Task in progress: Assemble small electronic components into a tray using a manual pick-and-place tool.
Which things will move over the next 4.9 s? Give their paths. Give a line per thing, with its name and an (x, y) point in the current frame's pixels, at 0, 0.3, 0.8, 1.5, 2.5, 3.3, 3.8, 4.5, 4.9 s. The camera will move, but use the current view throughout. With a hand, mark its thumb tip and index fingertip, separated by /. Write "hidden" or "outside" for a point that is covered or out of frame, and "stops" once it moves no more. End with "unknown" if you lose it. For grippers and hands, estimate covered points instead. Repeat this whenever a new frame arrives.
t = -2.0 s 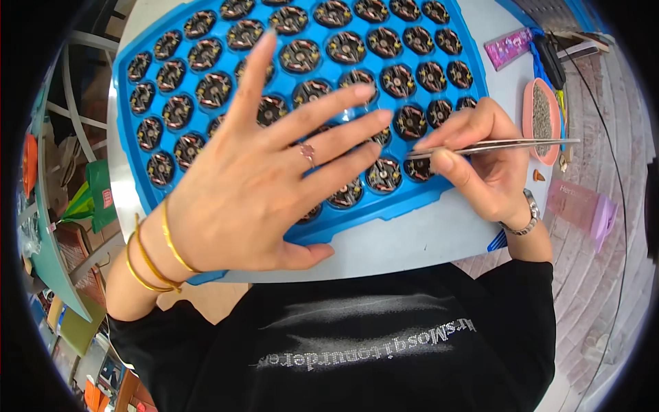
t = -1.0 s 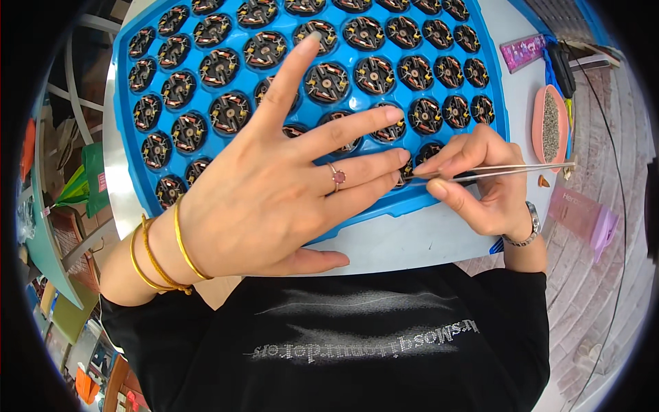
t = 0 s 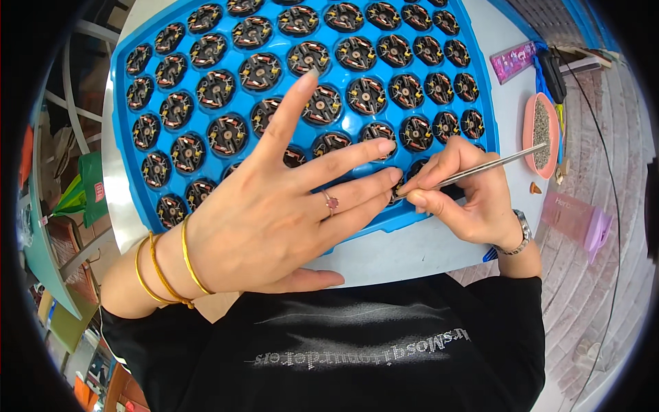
metal tweezers: (472, 171) (478, 178) (477, 180) (488, 174) (486, 174) (488, 179) (477, 168) (489, 190) (484, 191)
right hand: (411, 199)/(432, 186) (417, 200)/(438, 186) (416, 199)/(437, 188) (425, 191)/(444, 183) (426, 187)/(446, 175) (429, 185)/(448, 179) (424, 195)/(446, 178) (430, 195)/(450, 189) (428, 198)/(450, 194)

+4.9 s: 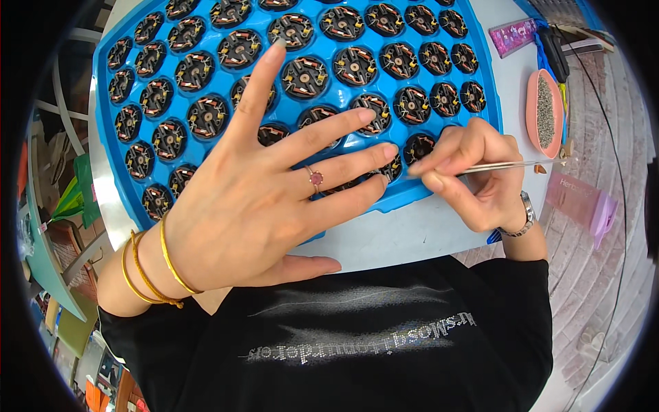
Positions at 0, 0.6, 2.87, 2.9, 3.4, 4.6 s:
metal tweezers: (484, 168) (484, 160) (445, 158) (445, 158) (409, 285) (460, 209)
left hand: (306, 267)/(372, 190) (308, 264)/(371, 188) (268, 281)/(327, 212) (270, 280)/(326, 211) (278, 283)/(329, 210) (282, 263)/(325, 210)
right hand: (422, 176)/(446, 171) (419, 186)/(443, 172) (377, 187)/(403, 173) (377, 188)/(403, 175) (370, 225)/(391, 239) (382, 214)/(387, 209)

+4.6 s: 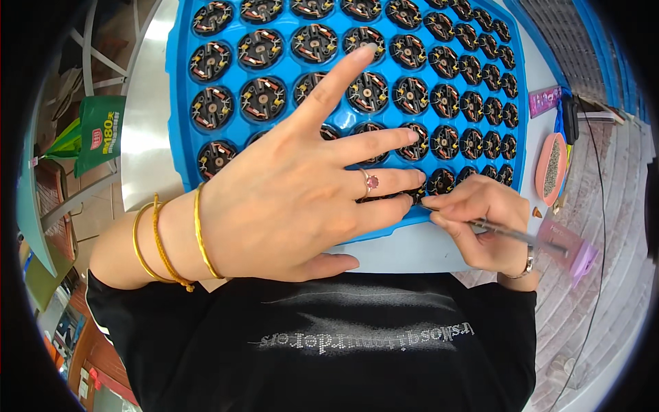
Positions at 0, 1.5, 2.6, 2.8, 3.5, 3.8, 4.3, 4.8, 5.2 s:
metal tweezers: (496, 228) (493, 193) (494, 192) (490, 193) (497, 187) (518, 152) (506, 170) (500, 185) (503, 167)
left hand: (330, 254)/(394, 211) (339, 243)/(387, 211) (311, 253)/(387, 218) (312, 253)/(385, 218) (317, 256)/(386, 213) (322, 264)/(385, 210) (334, 255)/(393, 168) (331, 260)/(385, 171) unknown
right hand: (432, 223)/(443, 220) (438, 206)/(453, 197) (436, 198)/(457, 192) (430, 202)/(452, 195) (442, 201)/(462, 190) (470, 154)/(484, 144) (467, 157)/(482, 144) (441, 171)/(459, 163) (446, 160)/(459, 154)

